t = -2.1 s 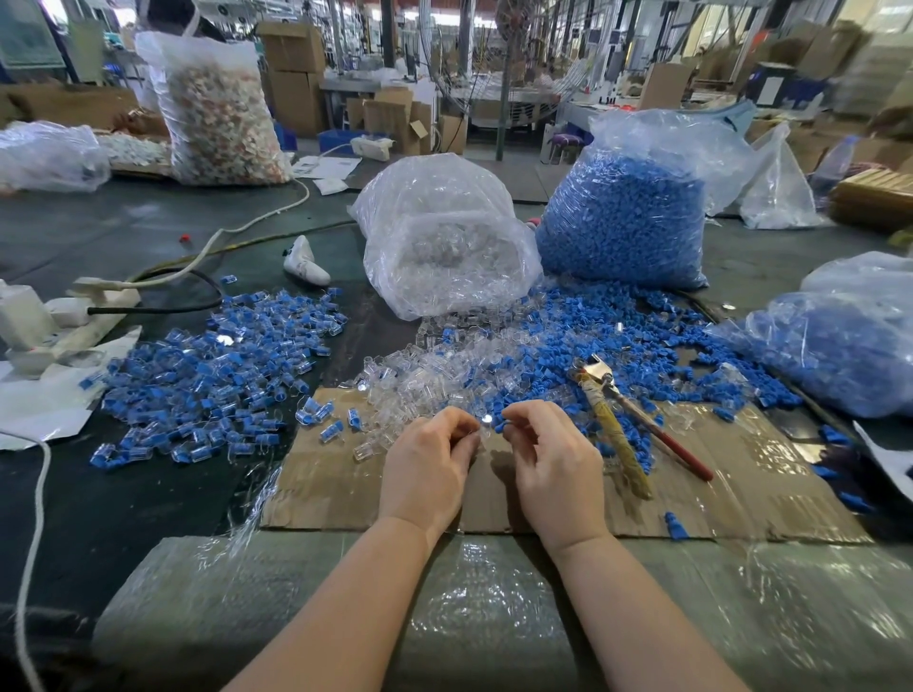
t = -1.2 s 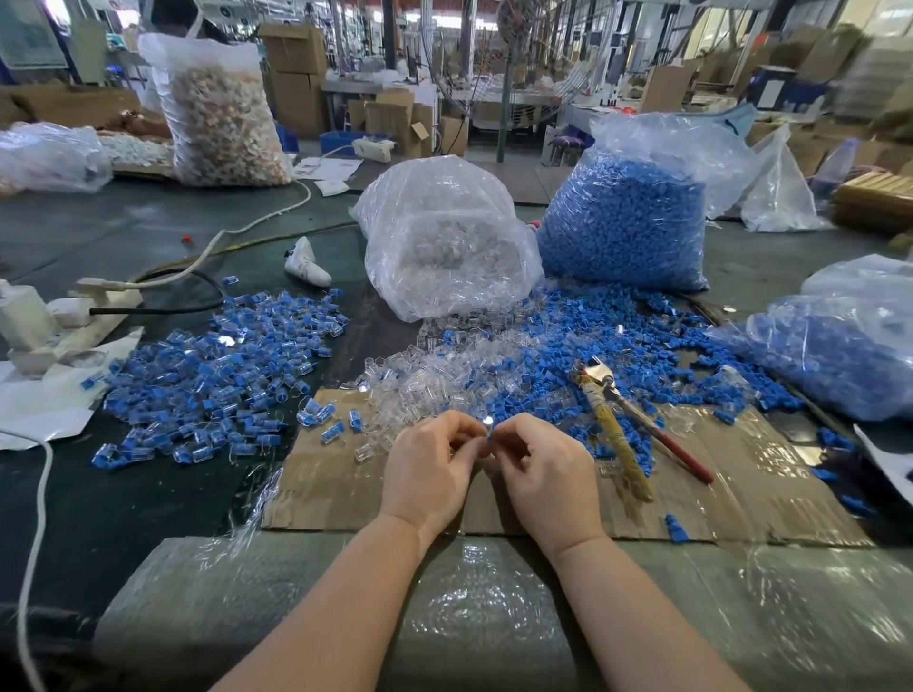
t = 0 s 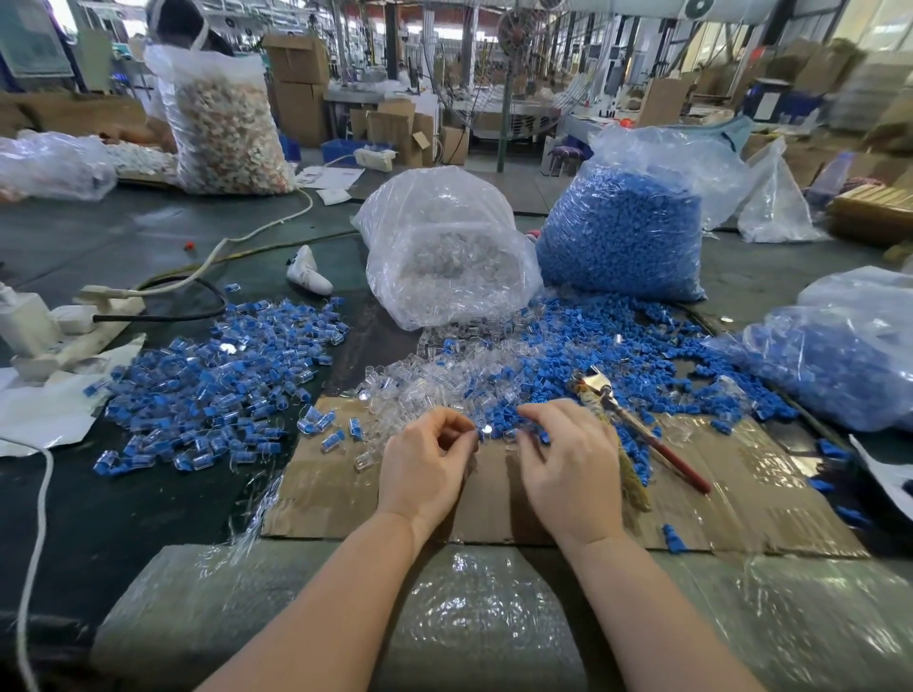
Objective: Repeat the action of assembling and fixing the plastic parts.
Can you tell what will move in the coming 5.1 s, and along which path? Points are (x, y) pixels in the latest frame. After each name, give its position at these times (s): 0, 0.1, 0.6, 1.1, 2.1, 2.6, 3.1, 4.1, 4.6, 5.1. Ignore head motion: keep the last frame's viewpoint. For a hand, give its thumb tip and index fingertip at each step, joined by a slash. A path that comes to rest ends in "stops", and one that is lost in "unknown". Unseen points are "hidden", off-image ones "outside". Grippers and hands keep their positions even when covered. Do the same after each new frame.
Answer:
pliers with yellow and red handles: (619, 414) (619, 414) (601, 417) (520, 408) (515, 426) (517, 431) (530, 408) (603, 417) stops
left hand: (476, 431)/(480, 431) (473, 425)/(480, 425) (480, 402)/(486, 402) (461, 384)/(465, 385) (450, 394)/(454, 394) (455, 400)/(458, 399) (437, 387)/(441, 389) (445, 409)/(448, 393) (480, 431)/(477, 416) (491, 438)/(490, 422)
right hand: (518, 430)/(519, 408) (549, 413)/(565, 390) (601, 434)/(633, 429) (520, 434)/(523, 449) (524, 472)/(514, 460) (538, 460)/(525, 466) (528, 455)/(515, 421) (587, 426)/(633, 406) (561, 410)/(572, 386) (511, 441)/(506, 444)

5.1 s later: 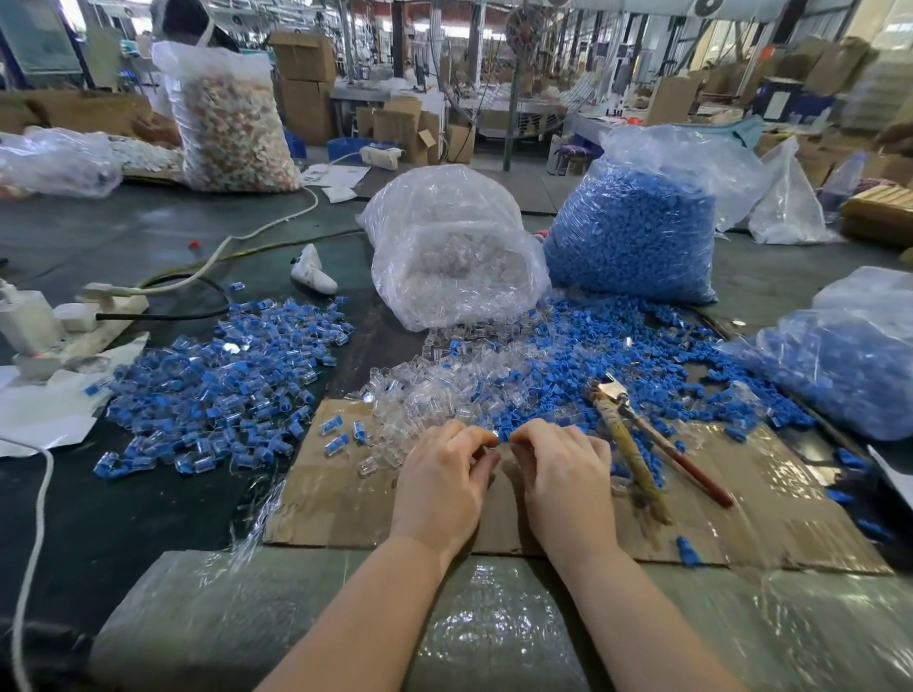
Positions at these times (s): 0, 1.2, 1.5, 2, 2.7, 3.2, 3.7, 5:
left hand: (498, 444)/(498, 428) (489, 445)/(497, 422) (491, 447)/(495, 425) (493, 448)/(496, 429) (491, 447)/(497, 440) stops
right hand: (519, 448)/(514, 450) (558, 437)/(543, 432) (552, 453)/(538, 430) (564, 446)/(553, 417) (541, 448)/(527, 423) (514, 452)/(512, 449) (505, 457)/(517, 467) (484, 460)/(493, 448)

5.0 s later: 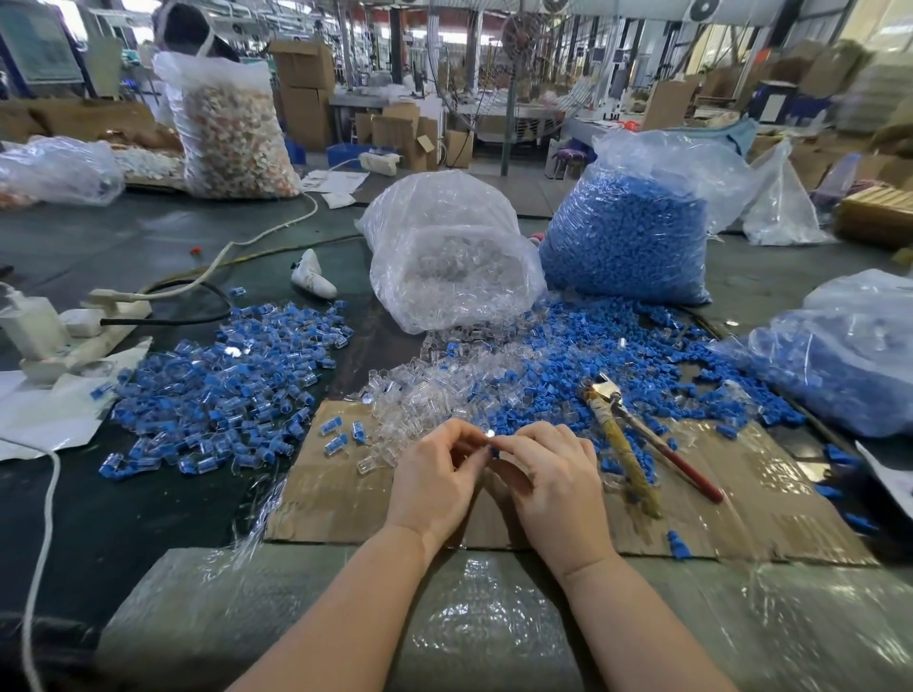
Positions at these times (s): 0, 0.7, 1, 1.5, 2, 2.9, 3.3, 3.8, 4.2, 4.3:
pliers with yellow and red handles: (612, 425) (609, 422) (584, 401) (520, 423) (521, 427) (524, 426) (595, 420) (604, 420) stops
small blue and clear plastic part: (492, 448) (480, 420) (475, 408) (467, 389) (466, 389) (465, 396) hidden hidden hidden hidden
left hand: (490, 446)/(497, 441) (489, 420)/(489, 418) (484, 397)/(485, 394) (460, 388)/(463, 389) (456, 385)/(462, 386) (456, 396)/(460, 395) (333, 384)/(336, 376) (341, 401)/(343, 384) (480, 432)/(484, 416) (481, 433)/(484, 417)
right hand: (479, 457)/(488, 446) (603, 440)/(639, 427) (578, 412)/(590, 422) (524, 440)/(524, 452) (531, 476)/(522, 457) (520, 476)/(514, 462) (573, 430)/(614, 403) (586, 424)/(632, 405) (587, 427)/(632, 409) (590, 427)/(632, 412)

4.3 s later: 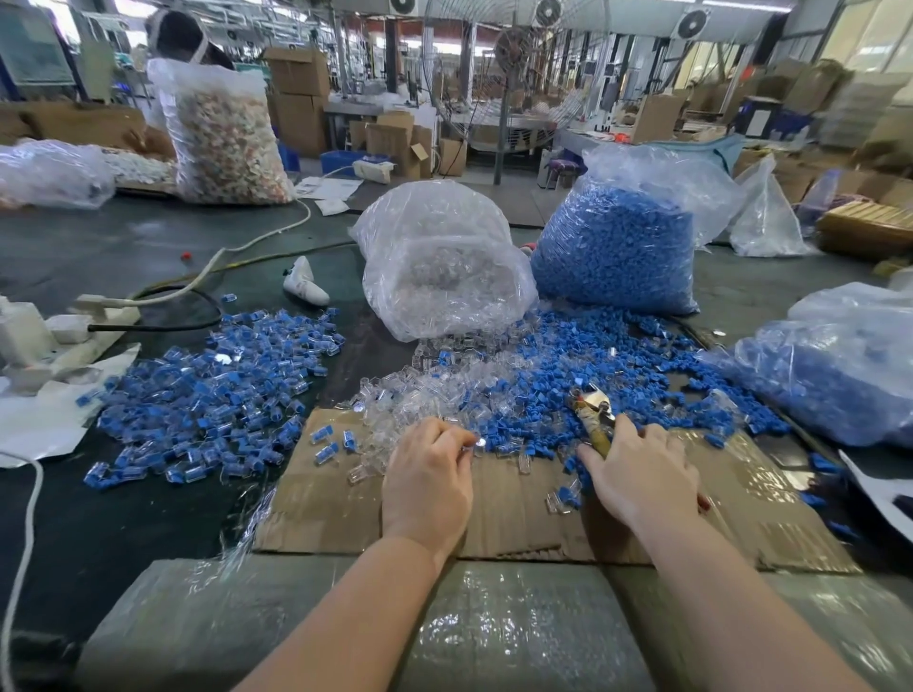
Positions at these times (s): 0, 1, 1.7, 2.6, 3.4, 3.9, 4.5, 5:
small blue and clear plastic part: hidden hidden hidden hidden (485, 461) (484, 460) (484, 462) (477, 442)
left hand: (473, 442)/(476, 426) (484, 448)/(483, 423) (483, 454)/(490, 441) (476, 455)/(489, 443) (477, 458)/(492, 451) (483, 458)/(489, 454) stops
right hand: (580, 436)/(622, 421) (501, 450)/(506, 448) (524, 453)/(523, 443) (519, 448)/(520, 455) (498, 464)/(509, 485) (483, 464)/(487, 458) (483, 470)/(484, 460) (594, 436)/(641, 414)

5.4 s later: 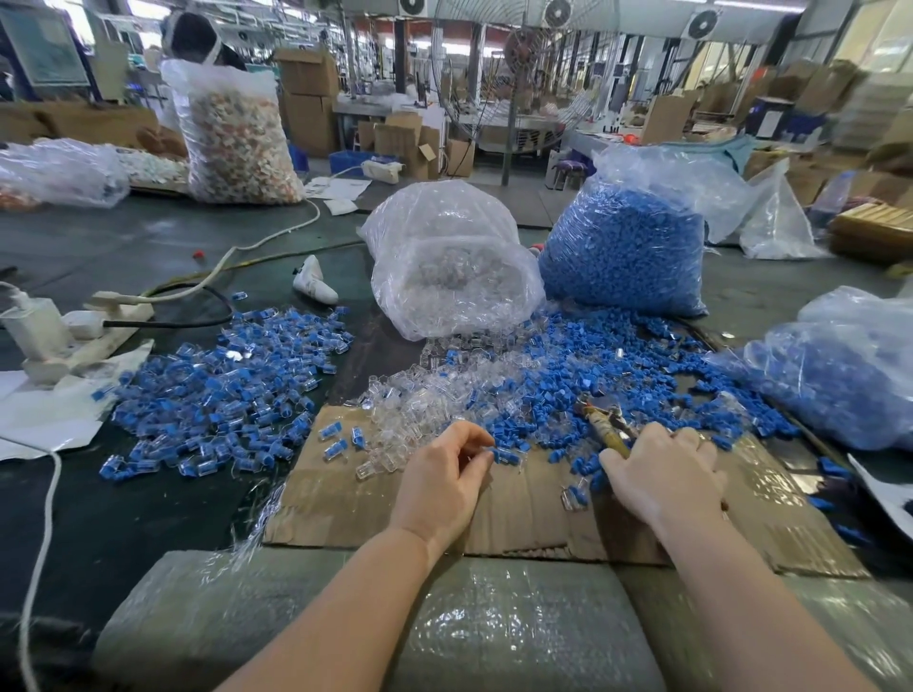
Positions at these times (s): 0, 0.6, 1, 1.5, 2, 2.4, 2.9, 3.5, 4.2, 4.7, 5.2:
pliers with yellow and red handles: (609, 434) (521, 435) (517, 440) (515, 436) (517, 438) (520, 442) (527, 437) (587, 437) (595, 435) stops
small blue and clear plastic part: (479, 425) (471, 403) (463, 408) (467, 407) (468, 408) (472, 410) hidden hidden hidden hidden hidden
left hand: (492, 452)/(500, 445) (462, 403)/(471, 398) (451, 405)/(459, 402) (456, 409)/(461, 404) (458, 413)/(465, 407) (460, 414)/(468, 407) (458, 418)/(465, 411) (352, 426)/(356, 418) (475, 455)/(470, 439) (480, 450)/(483, 437) (493, 459)/(500, 428)
right hand: (608, 445)/(645, 451) (528, 455)/(529, 471) (535, 488)/(519, 484) (533, 484)/(521, 474) (536, 487)/(517, 480) (535, 477)/(526, 479) (530, 484)/(521, 477) (566, 444)/(610, 408) (522, 441)/(517, 433) (525, 460)/(515, 459) (520, 458)/(518, 444)

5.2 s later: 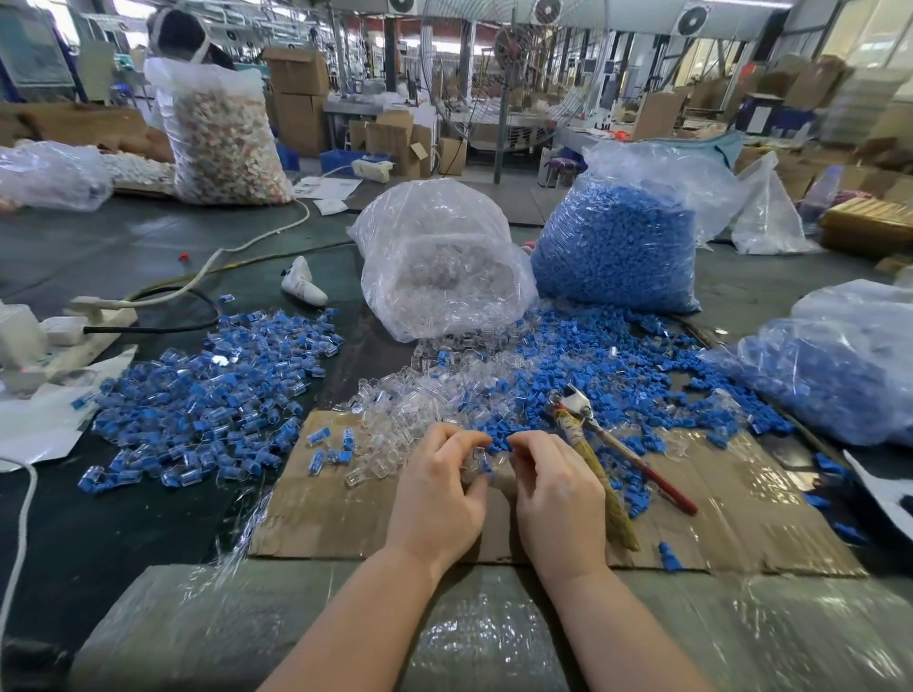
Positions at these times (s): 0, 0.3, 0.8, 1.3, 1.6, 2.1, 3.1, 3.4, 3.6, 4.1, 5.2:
left hand: (486, 463)/(493, 431) (484, 458)/(493, 443) (477, 453)/(488, 441) (483, 450)/(486, 442) (476, 463)/(484, 441) (474, 448)/(482, 456) stops
right hand: (514, 462)/(510, 447) (505, 463)/(497, 452) (503, 447)/(493, 437) (508, 453)/(493, 439) (515, 457)/(502, 440) (511, 458)/(509, 458) (490, 464)/(500, 478) (489, 473)/(500, 485) (491, 471)/(502, 480) (491, 465)/(505, 480) (482, 475)/(483, 459)

